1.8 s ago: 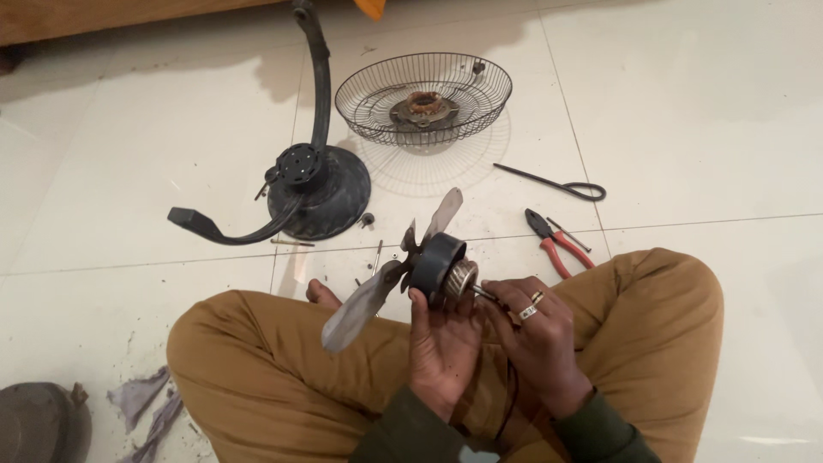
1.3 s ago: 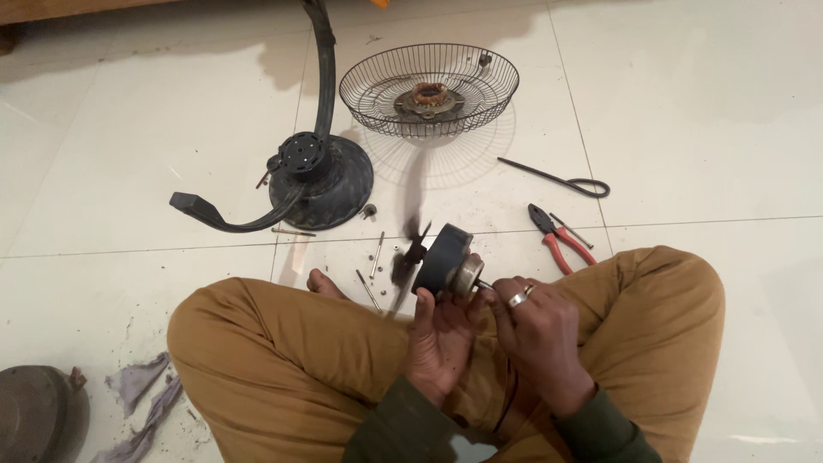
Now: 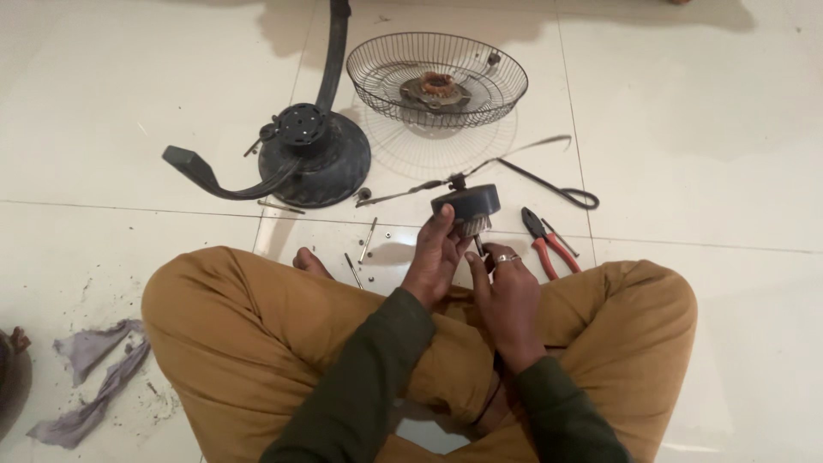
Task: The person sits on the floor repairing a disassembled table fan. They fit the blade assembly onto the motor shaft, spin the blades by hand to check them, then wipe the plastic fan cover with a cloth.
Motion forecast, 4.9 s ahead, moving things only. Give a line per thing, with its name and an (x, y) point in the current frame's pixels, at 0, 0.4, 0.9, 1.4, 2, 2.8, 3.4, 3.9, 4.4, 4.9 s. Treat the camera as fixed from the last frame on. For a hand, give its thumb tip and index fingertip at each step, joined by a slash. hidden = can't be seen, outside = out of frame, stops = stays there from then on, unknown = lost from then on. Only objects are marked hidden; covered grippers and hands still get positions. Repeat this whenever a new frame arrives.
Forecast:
fan blade and rotor assembly with black housing: (467, 203) (472, 207) (471, 209) (469, 210) (464, 205) (472, 211) (471, 211) (469, 209) (473, 215) (474, 220)
left hand: (444, 209)/(463, 206) (445, 213)/(468, 211) (451, 218)/(467, 213) (445, 210)/(470, 210) (435, 208)/(462, 211) (449, 216)/(471, 218) (446, 211)/(465, 215) (446, 213)/(467, 212) (457, 216)/(468, 209) (458, 219)/(473, 212)
right hand: (470, 258)/(485, 251) (493, 244)/(480, 260) (489, 248)/(492, 249) (475, 259)/(491, 252) (483, 253)/(489, 255) (475, 237)/(496, 227) (465, 242)/(506, 221) (515, 226)/(520, 236) (501, 228)/(541, 207) (518, 224)/(554, 206)

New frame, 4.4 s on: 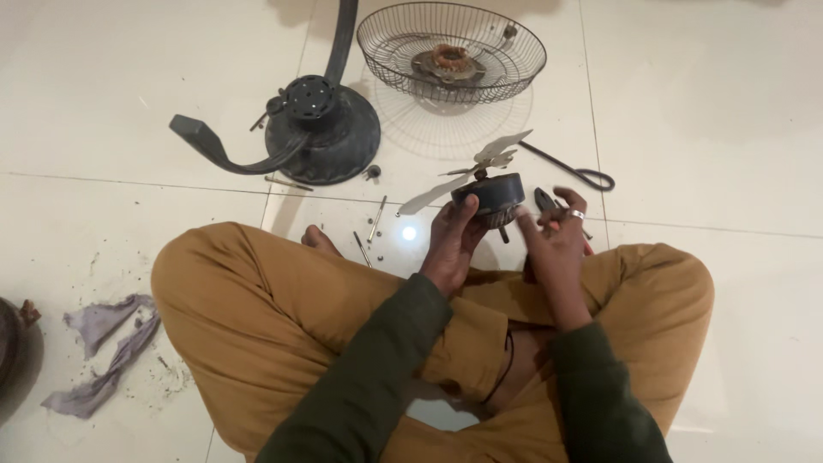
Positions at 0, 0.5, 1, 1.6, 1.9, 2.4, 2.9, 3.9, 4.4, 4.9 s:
left hand: (472, 194)/(482, 188) (474, 198)/(488, 191) (463, 195)/(485, 196) (457, 190)/(484, 192) (454, 187)/(496, 194) (464, 185)/(503, 196) (472, 196)/(498, 199) (473, 197)/(494, 202) (472, 195)/(494, 200) (467, 196)/(491, 196)
right hand: (516, 209)/(557, 187) (534, 204)/(571, 186) (493, 220)/(527, 185) (480, 230)/(531, 181) (522, 210)/(549, 185) (505, 219)/(544, 192) (516, 213)/(548, 196) (493, 231)/(540, 193) (490, 234)/(536, 195) (487, 227)/(534, 185)

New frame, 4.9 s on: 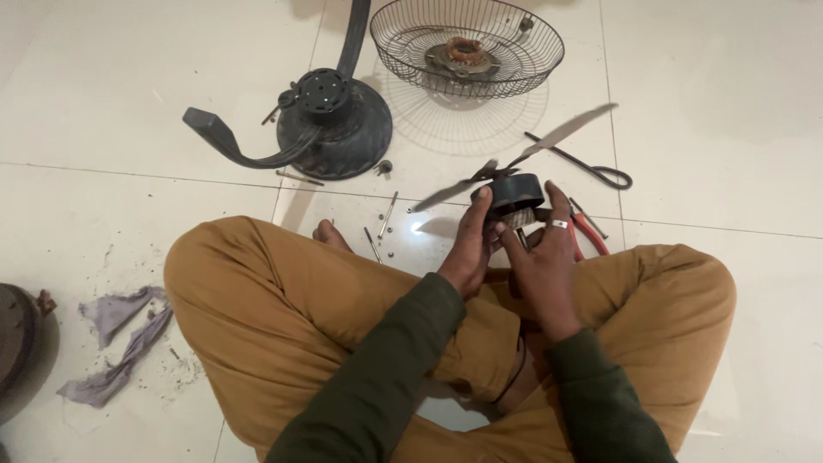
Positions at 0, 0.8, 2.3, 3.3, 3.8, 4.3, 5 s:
right hand: (501, 225)/(551, 182) (502, 229)/(547, 195) (520, 221)/(548, 188) (542, 212)/(514, 217) (534, 201)/(496, 212) (555, 203)/(563, 188) (511, 231)/(567, 189)

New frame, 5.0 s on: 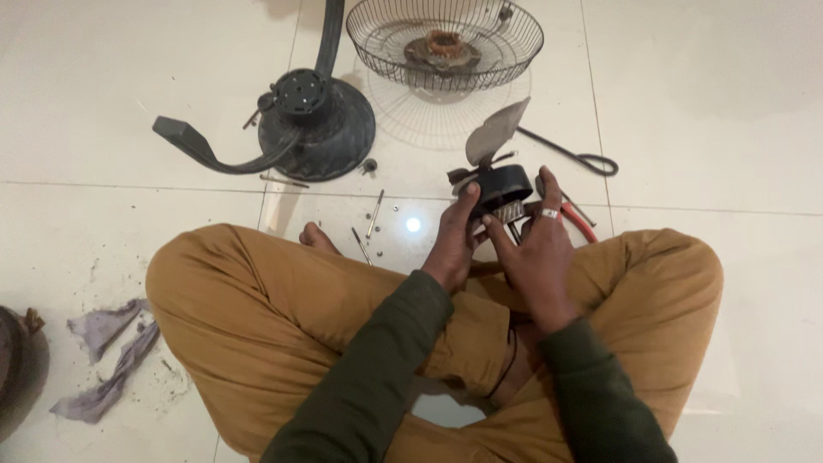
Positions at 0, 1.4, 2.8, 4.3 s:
right hand: (496, 224)/(550, 179) (502, 226)/(546, 179) (503, 225)/(555, 175) (524, 207)/(542, 174)

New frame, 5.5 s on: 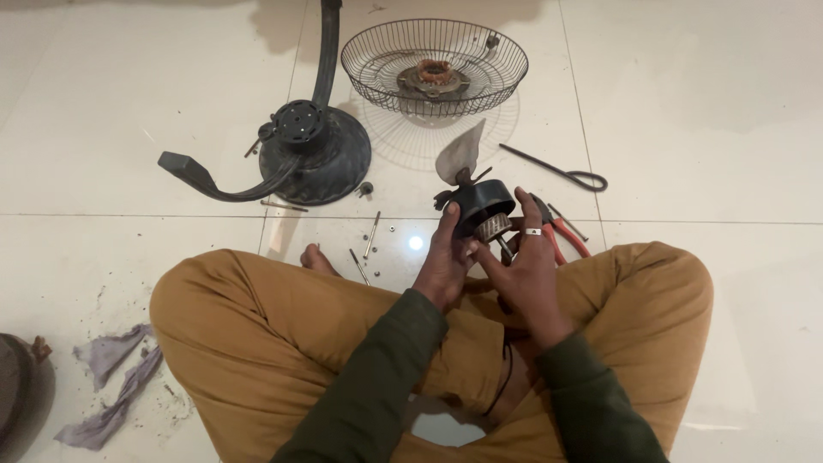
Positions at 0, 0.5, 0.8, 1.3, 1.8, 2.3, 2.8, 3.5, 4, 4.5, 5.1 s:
right hand: (476, 248)/(523, 193) (483, 236)/(519, 198) (508, 224)/(485, 223) (509, 225)/(523, 203) (508, 220)/(492, 221) (509, 218)/(510, 205) (495, 225)/(507, 201) (486, 239)/(519, 213) (484, 238)/(513, 208) (488, 233)/(525, 199) (510, 230)/(524, 211)

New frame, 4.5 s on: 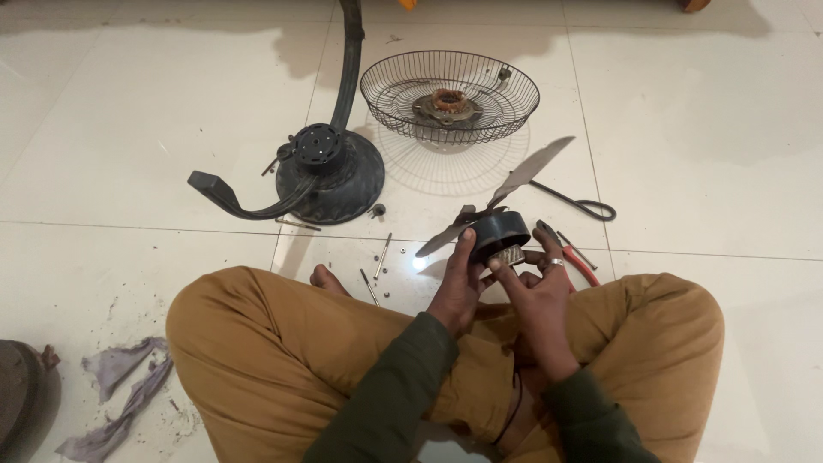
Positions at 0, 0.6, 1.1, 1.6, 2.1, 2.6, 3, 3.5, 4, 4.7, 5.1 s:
left hand: (466, 232)/(494, 231) (467, 233)/(499, 236) (464, 232)/(496, 232) (464, 233)/(495, 233) (470, 234)/(495, 234) (477, 237)/(500, 242) (473, 234)/(500, 236) (469, 233)/(496, 235) (473, 236)/(497, 240) (479, 234)/(501, 244) (483, 235)/(501, 250)
right hand: (500, 259)/(537, 227) (522, 257)/(534, 238) (507, 259)/(533, 235) (515, 254)/(532, 238) (524, 253)/(530, 246) (538, 256)/(538, 249) (554, 251)/(523, 252) (535, 256)/(540, 243) (521, 260)/(533, 245) (536, 245)/(513, 263) (543, 250)/(529, 255)

